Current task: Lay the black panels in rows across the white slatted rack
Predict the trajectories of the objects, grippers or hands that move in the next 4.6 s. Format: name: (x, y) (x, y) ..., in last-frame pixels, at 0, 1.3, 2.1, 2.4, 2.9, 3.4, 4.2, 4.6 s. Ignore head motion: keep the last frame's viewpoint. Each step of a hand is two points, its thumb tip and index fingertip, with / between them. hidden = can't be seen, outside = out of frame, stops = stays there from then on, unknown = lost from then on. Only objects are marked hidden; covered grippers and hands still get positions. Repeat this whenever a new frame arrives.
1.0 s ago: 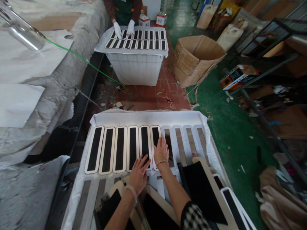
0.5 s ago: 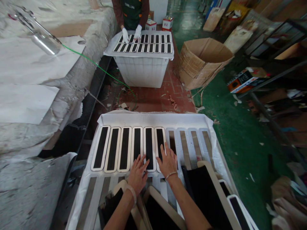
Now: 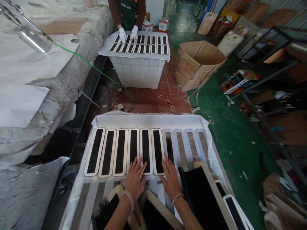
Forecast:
black panel with cream border: (204, 195) (212, 200) (217, 191) (204, 189) (210, 171) (183, 149) (173, 149) (172, 149)
left hand: (140, 176)/(148, 163) (157, 176)/(157, 164) (158, 180)/(158, 164) (159, 179)/(159, 164) (156, 184)/(158, 164) (154, 184)/(158, 164) (159, 179)/(160, 163) (163, 178)/(168, 162)
right hand: (162, 175)/(163, 162) (203, 207)/(209, 197) (242, 224)/(225, 208) (207, 191)/(221, 190) (208, 184)/(228, 176) (184, 164)/(192, 153) (171, 158)/(178, 147) (170, 157)/(176, 147)

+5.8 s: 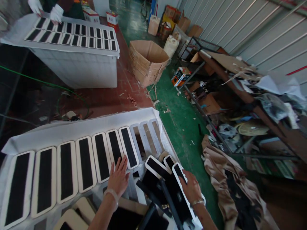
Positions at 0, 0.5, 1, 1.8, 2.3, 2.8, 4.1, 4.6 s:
black panel with white border: (181, 187) (182, 185) (173, 161) (150, 139) (140, 139) (138, 140) (141, 142) (141, 142)
left hand: (125, 172)/(127, 159) (125, 174)/(128, 162) (125, 180)/(131, 163) (128, 179)/(132, 163) (128, 179)/(132, 163) (133, 173)/(136, 159) (136, 169)/(141, 155) (137, 170)/(141, 155)
right hand: (181, 176)/(181, 171) (186, 196)/(191, 184) (176, 161)/(179, 152) (146, 145)/(156, 140) (138, 143)/(145, 137) (139, 143)/(144, 136) (157, 176)/(159, 161) (152, 155)/(150, 146)

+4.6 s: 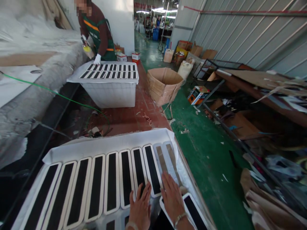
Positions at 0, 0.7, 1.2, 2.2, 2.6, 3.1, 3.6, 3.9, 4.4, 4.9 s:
black panel with white border: (168, 213) (168, 213) (168, 213) (189, 201) (175, 164) (167, 162) (163, 160) (163, 160) (164, 162) (167, 164)
black panel with white border: (194, 211) (194, 211) (194, 211) (194, 211) (194, 211) (194, 211) (194, 211) (194, 211) (194, 211) (197, 225)
left hand: (146, 207)/(152, 186) (146, 212)/(152, 187) (149, 206)/(153, 186) (149, 202)/(152, 187) (148, 207)/(152, 187) (148, 207)/(152, 186) (154, 199)/(156, 184) (159, 195)/(163, 178) (161, 193)/(165, 178) (164, 191)/(166, 178)
right hand: (164, 189)/(162, 176) (156, 164)/(156, 160) (157, 164)/(157, 160) (195, 206)/(203, 190) (175, 166)/(184, 158) (167, 166)/(175, 159) (161, 165)/(169, 157) (162, 164)/(169, 157) (165, 163)/(167, 158) (210, 215)/(208, 209)

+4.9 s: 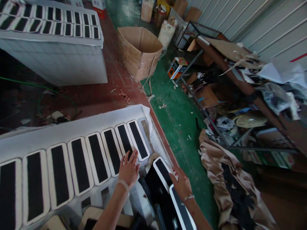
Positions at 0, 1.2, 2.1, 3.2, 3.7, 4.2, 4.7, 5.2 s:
black panel with white border: (163, 179) hidden (155, 134) (147, 132) (146, 132) (148, 135) (149, 136) hidden
left hand: (135, 164)/(138, 152) (140, 172)/(138, 153) (138, 170)/(137, 153) (138, 168)/(137, 152) (137, 170)/(137, 152) (137, 174)/(136, 157) (125, 193)/(128, 178) (93, 216)/(93, 203)

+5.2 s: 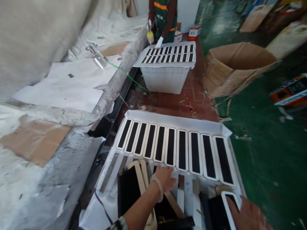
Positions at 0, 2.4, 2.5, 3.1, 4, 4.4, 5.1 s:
black panel with cream border: (132, 190) (109, 218) (95, 217) (102, 195) (107, 187) (113, 180) (115, 175)
right hand: (224, 193)/(229, 193) outside outside (80, 202)/(105, 194) (72, 192)/(99, 182) (86, 176)/(106, 168) (97, 172)/(110, 164)

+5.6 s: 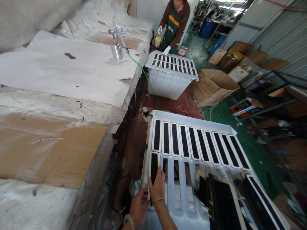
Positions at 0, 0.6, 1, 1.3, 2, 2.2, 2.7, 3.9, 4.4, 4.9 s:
black panel with cream border: (223, 202) (223, 202) (223, 202) (223, 202) (223, 202) (223, 202) (223, 202) (227, 213) (226, 209) (229, 212)
left hand: (147, 204)/(150, 191) (144, 201)/(148, 187) (146, 201)/(150, 189) (147, 201)/(151, 189) (146, 200)/(150, 186) (146, 199)/(151, 185) (149, 197)/(152, 185) (157, 201)/(164, 188) (158, 202)/(164, 188) (157, 206)/(162, 186)
right hand: (152, 177)/(160, 167) (155, 176)/(160, 168) (157, 176)/(160, 168) (157, 175)/(161, 169) (156, 175)/(160, 168) (156, 175)/(160, 168) (156, 176)/(160, 168) (245, 222)/(249, 222) (243, 218)/(246, 215) (247, 223)/(245, 217)

